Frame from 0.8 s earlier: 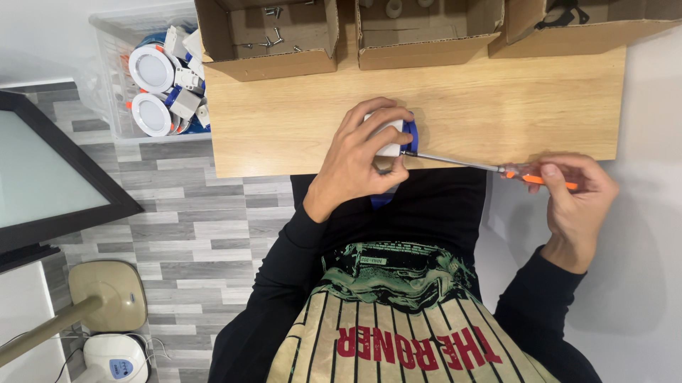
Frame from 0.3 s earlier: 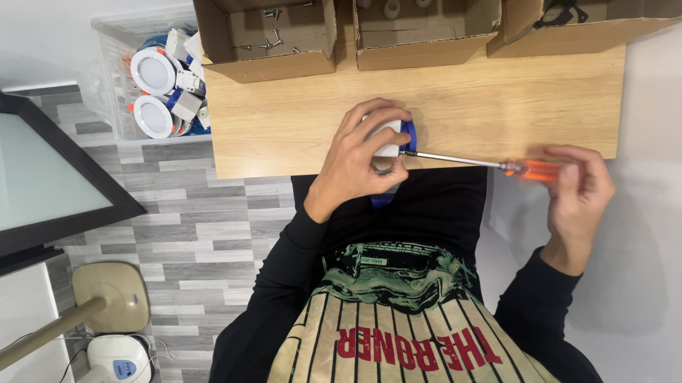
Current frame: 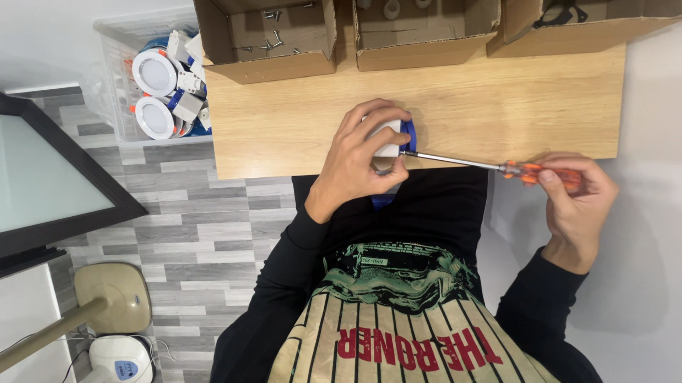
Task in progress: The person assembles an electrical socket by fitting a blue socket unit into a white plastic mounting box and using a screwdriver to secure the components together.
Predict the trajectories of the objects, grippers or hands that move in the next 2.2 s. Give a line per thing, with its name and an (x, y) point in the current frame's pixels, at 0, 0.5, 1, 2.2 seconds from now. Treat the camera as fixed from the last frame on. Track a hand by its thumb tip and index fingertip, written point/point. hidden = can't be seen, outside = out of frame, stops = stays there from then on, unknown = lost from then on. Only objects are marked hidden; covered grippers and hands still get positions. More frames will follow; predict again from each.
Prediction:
orange-handled screwdriver: (501, 168) (508, 169) (513, 165) (488, 107)
left hand: (401, 155)/(404, 143) (404, 153)/(405, 143) (410, 152)/(406, 149) (408, 156)/(412, 103)
right hand: (542, 168)/(546, 168) (548, 186)/(563, 182) (554, 184)/(572, 182) (513, 114)/(531, 106)

